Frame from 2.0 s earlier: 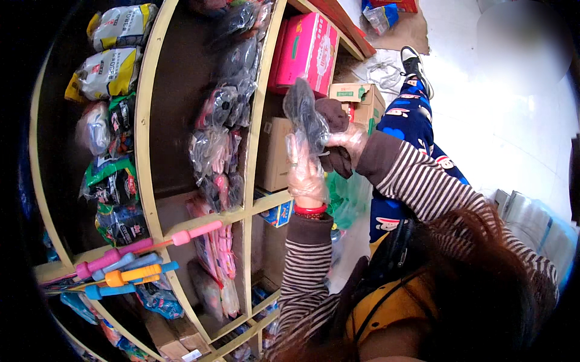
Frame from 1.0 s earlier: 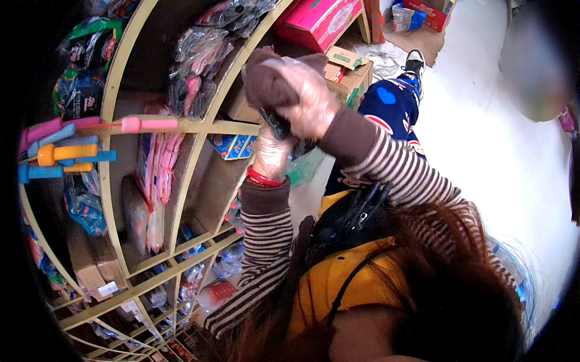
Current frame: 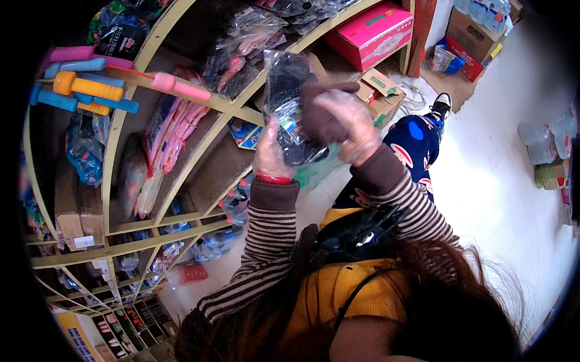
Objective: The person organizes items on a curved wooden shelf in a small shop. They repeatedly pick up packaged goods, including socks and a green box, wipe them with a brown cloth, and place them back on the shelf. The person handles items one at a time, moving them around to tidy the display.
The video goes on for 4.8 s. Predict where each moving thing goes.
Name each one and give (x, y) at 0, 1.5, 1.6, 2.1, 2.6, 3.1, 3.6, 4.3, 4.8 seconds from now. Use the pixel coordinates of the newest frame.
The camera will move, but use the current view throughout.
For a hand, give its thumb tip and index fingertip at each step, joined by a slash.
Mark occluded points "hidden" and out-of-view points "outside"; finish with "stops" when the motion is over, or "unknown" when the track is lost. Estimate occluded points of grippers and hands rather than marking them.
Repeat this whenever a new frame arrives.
brown cloth: (321, 113) (368, 96) (377, 97) (365, 93) (366, 90) (376, 91) (370, 88) (376, 87) (329, 108)
bagged black knitwear with label: (290, 104) outside stops
bagged dark gray knitwear: outside outside outside outside outside (359, 24) (331, 95) (319, 110) (316, 62)
left hand: (269, 116)/(292, 107) (237, 4)/(233, 2) (247, 2)/outside (349, 3)/outside outside (333, 39)/(332, 23) (310, 119)/(321, 91) (311, 169)/(308, 93) (321, 134)/(320, 108)
right hand: (332, 132)/(321, 100) (363, 107)/(368, 93) (363, 108)/(368, 93) (357, 101)/(362, 86) (358, 95)/(362, 82) (373, 97)/(374, 81) (348, 106)/(354, 80) (368, 93)/(365, 79) (318, 139)/(325, 88)

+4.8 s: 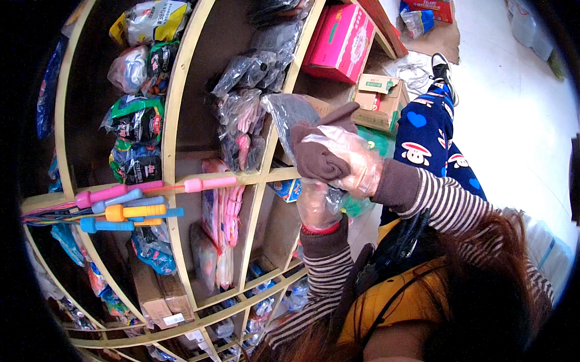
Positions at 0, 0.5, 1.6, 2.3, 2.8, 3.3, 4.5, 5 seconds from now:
brown cloth: (319, 152) (321, 135) (357, 109) (355, 111) (355, 110) (358, 109) (313, 117) (338, 119)
bagged dark gray knitwear: (292, 118) (308, 159) hidden hidden hidden hidden (220, 125) (220, 125)
bagged gray striped knitwear: (276, 39) (276, 39) (276, 39) (281, 32) (269, 26) (246, 46) (310, 162) (308, 127)
left hand: (322, 177)/(319, 150) (319, 171)/(321, 161) (194, 140)/(199, 141) (294, 45)/(286, 45) (271, 39)/(263, 43) (206, 77)/(206, 73) (301, 182)/(293, 155) (297, 166)/(283, 154)
right hand: (324, 181)/(306, 138) (327, 155)/(311, 118) (354, 126)/(364, 117) (351, 120)/(346, 105) (350, 113)/(345, 102) (353, 118)/(349, 100) (316, 142)/(302, 105) (339, 111)/(331, 106)

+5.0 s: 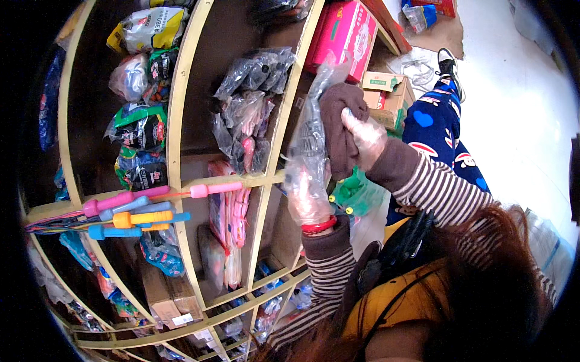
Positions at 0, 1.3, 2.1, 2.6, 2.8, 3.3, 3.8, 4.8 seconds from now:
brown cloth: (341, 122) (345, 66) (365, 88) (367, 89) (371, 89) (374, 89) (376, 92) (378, 92)
bagged black knitwear with label: (240, 76) (240, 76) (240, 76) (243, 72) (243, 71) (252, 67) (253, 56) (235, 56)
bagged dark gray knitwear: (222, 132) (222, 132) hidden hidden hidden hidden hidden (212, 149)
bagged gray striped knitwear: (311, 131) (331, 102) (272, 35) stops
left hand: (300, 171)/(287, 158) (326, 149)/(310, 101) (297, 40)/(283, 33) (283, 54)/(256, 33) (236, 91)/(226, 80) (239, 92)/(233, 84) (253, 77)/(241, 59) (212, 146)/(212, 146)
right hand: (342, 114)/(334, 108) (336, 92)/(330, 72) (365, 84)/(363, 75) (369, 83)/(365, 78) (369, 82)/(366, 80) (372, 80)/(370, 78) (374, 84)/(375, 81) (380, 83)/(379, 79)

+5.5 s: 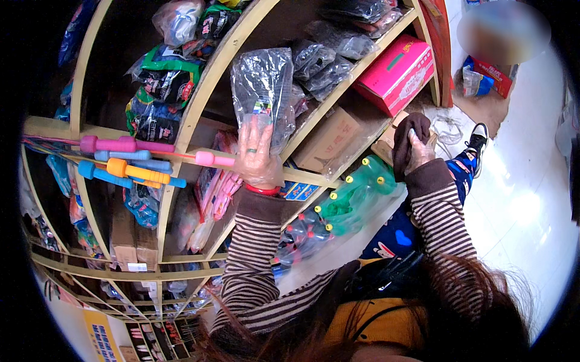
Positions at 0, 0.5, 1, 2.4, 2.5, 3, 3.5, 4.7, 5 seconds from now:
bagged dark gray knitwear: (263, 91) (277, 59) (301, 62) stops
bagged navy knitwear: hidden hidden hidden (254, 135) (257, 135) (259, 159) (259, 101) (277, 68) (277, 68)
left hand: (261, 149)/(267, 126) (270, 91)/(257, 70) (286, 68)/(267, 61) (267, 156)/(259, 141) (276, 160)/(266, 143) (268, 193)/(260, 171) (256, 135)/(252, 111) (257, 107)/(254, 109) (244, 117)/(238, 112)

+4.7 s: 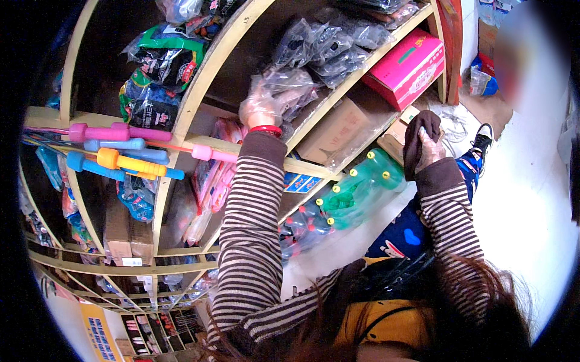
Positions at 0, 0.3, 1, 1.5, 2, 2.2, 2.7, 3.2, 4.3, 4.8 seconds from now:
brown cloth: (420, 136) (421, 136) (418, 134) (421, 132) (421, 132) (421, 131) (419, 131) (417, 129) (409, 105) (417, 118)
clear bag of patterned knitwear: (285, 88) (276, 92) (259, 121) (377, 41) (371, 21) (385, 20) (391, 29) (365, 24) (404, 62) outside
left hand: (268, 87)/(263, 89) (253, 96)/(246, 91) (232, 159)/(229, 136) (342, 70)/(336, 48) (349, 28)/(328, 14) (360, 21)/outside (351, 28)/outside outside (383, 80)/(365, 46) (359, 2)/outside
right hand: (422, 126)/(423, 120) (423, 126)/(432, 120) (417, 131)/(425, 123) (420, 127)/(422, 123) (416, 133)/(423, 119) (418, 131)/(426, 120) (418, 127)/(420, 121) (416, 127)/(422, 119) (399, 122)/(408, 89) (408, 127)/(418, 107)

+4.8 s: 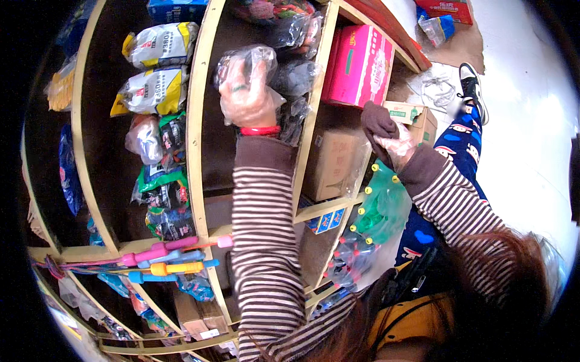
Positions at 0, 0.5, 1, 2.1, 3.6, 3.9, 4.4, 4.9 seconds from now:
brown cloth: (378, 125) (375, 131) (377, 129) (375, 168) (340, 224) (339, 246) (315, 214) (348, 217)
clear bag of patterned knitwear: (246, 68) (281, 71) hidden hidden hidden hidden hidden (276, 75)
bagged plain black knitwear: (285, 33) (285, 33) (293, 30) (321, 175) (321, 210) (317, 201) (355, 222) (306, 222)
left hand: (255, 75)/(261, 62) (302, 68)/(288, 61) (301, 37)/(277, 37) (289, 197)/(290, 183) (328, 246)/(326, 217) (350, 249)/(338, 221) (362, 248)/(346, 221) (325, 250)/(307, 218)
right hand: (373, 140)/(374, 113) (370, 143)/(372, 122) (379, 128)/(376, 114) (375, 177)/(370, 149) (343, 247)/(335, 212) (349, 260)/(326, 236) (331, 230)/(306, 209) (365, 222)/(336, 209)

